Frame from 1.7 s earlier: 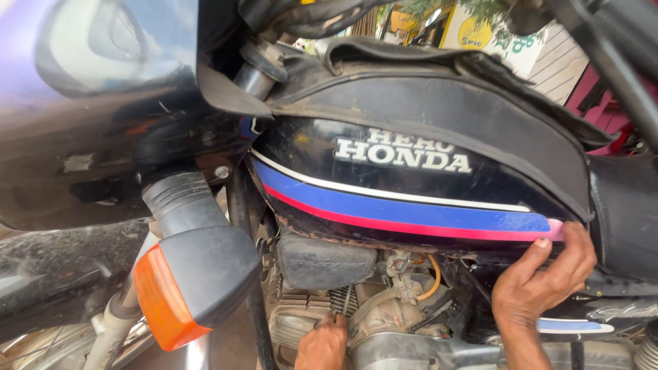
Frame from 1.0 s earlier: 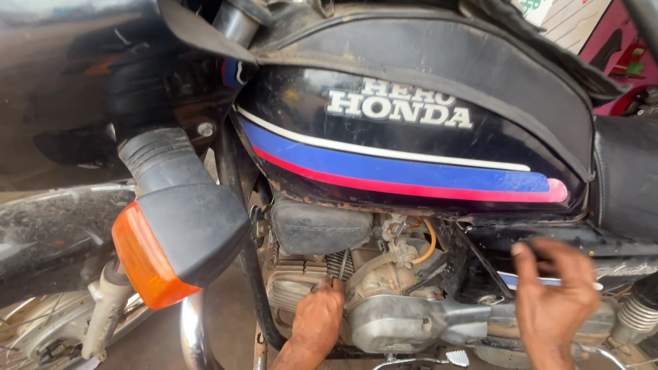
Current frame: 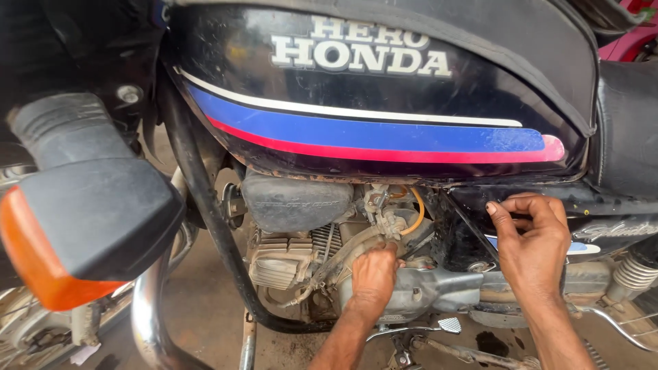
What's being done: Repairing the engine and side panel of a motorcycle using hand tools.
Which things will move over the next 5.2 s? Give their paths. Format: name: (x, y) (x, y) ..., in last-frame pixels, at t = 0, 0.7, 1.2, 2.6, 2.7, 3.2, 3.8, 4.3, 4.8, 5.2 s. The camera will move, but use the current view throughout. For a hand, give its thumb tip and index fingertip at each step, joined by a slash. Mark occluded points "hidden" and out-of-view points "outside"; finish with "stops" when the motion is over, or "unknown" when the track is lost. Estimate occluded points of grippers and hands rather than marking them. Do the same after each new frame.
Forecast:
left hand: (399, 262)/(392, 257) (423, 252)/(405, 253) (428, 238)/(412, 244) (377, 302)/(369, 266) (376, 302)/(368, 266) (334, 302)/(340, 296) (342, 296)/(344, 290) (338, 279)/(338, 294) (333, 279)/(337, 291) (335, 296)/(337, 289)
right hand: (490, 206)/(502, 210) (491, 211)/(505, 197) (488, 215)/(508, 197) (433, 270)/(439, 261) (417, 278)/(422, 269) (397, 296)/(411, 269) (399, 302)/(407, 272) stops

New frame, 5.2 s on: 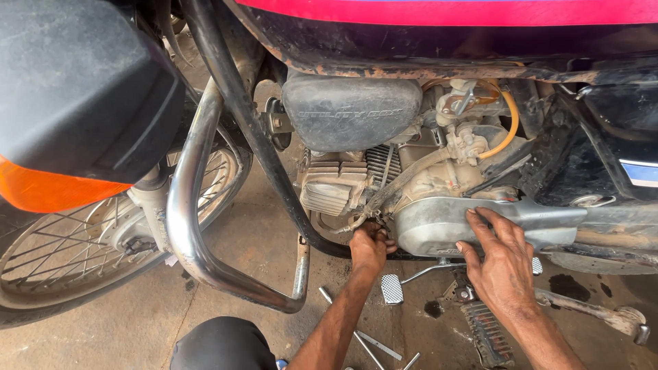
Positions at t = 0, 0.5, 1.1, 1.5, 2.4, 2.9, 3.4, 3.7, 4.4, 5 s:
left hand: (381, 236)/(383, 229) (387, 229)/(388, 228) (379, 215)/(381, 236) (379, 216)/(382, 237) (389, 216)/(392, 224) (400, 235)/(397, 238) (367, 208)/(361, 206) (376, 207)/(369, 199) (371, 200)/(364, 189) (363, 201)/(353, 185)
right hand: (460, 249)/(469, 217) (459, 249)/(469, 215) (461, 249)/(470, 217) (461, 248)/(471, 216) (462, 249)/(472, 217) (466, 248)/(475, 215) (468, 250)/(478, 215) (471, 250)/(482, 220) (443, 254)/(448, 230) outside

